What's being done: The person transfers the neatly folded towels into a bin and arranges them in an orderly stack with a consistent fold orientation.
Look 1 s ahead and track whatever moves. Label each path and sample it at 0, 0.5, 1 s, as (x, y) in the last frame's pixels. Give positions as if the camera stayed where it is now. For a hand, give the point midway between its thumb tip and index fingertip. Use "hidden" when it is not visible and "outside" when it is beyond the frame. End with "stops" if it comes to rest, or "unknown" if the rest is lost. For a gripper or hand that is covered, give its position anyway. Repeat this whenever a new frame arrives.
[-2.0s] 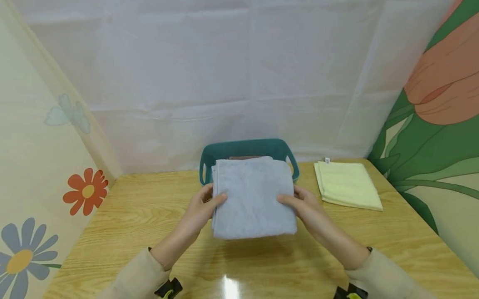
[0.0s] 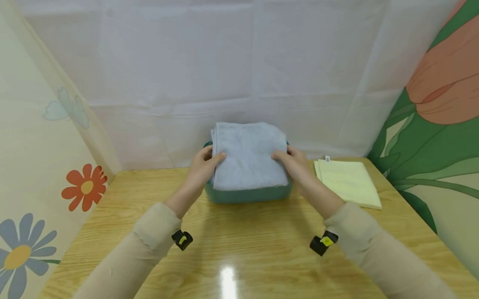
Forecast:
left hand: (226, 150) (226, 141) (229, 139)

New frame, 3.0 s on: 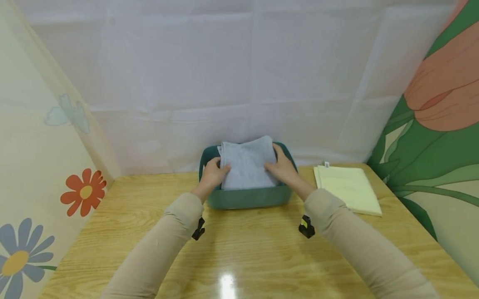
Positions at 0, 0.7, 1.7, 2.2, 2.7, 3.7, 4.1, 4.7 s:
left hand: (229, 161) (229, 161) (235, 161) (251, 168) (269, 183) (318, 219) (323, 208) (325, 201)
right hand: (275, 154) (283, 153) (303, 162) (328, 167) (345, 179) (377, 199) (385, 203) (398, 201)

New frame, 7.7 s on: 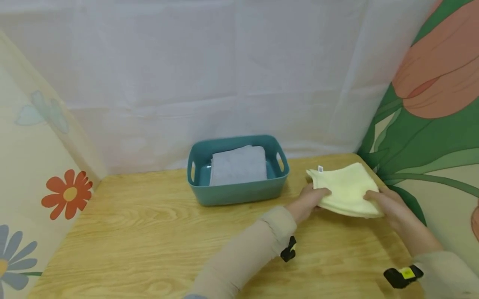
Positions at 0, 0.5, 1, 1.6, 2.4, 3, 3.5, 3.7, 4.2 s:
folded pale yellow towel: (347, 190) (348, 186) (347, 180) (345, 177) (336, 176) (333, 184) (327, 191) (323, 191) (307, 192)
left hand: (337, 192) (336, 186) (332, 185) (330, 185) (319, 183) (314, 191) (307, 199) (301, 200) (287, 201)
right hand: (374, 192) (382, 186) unknown

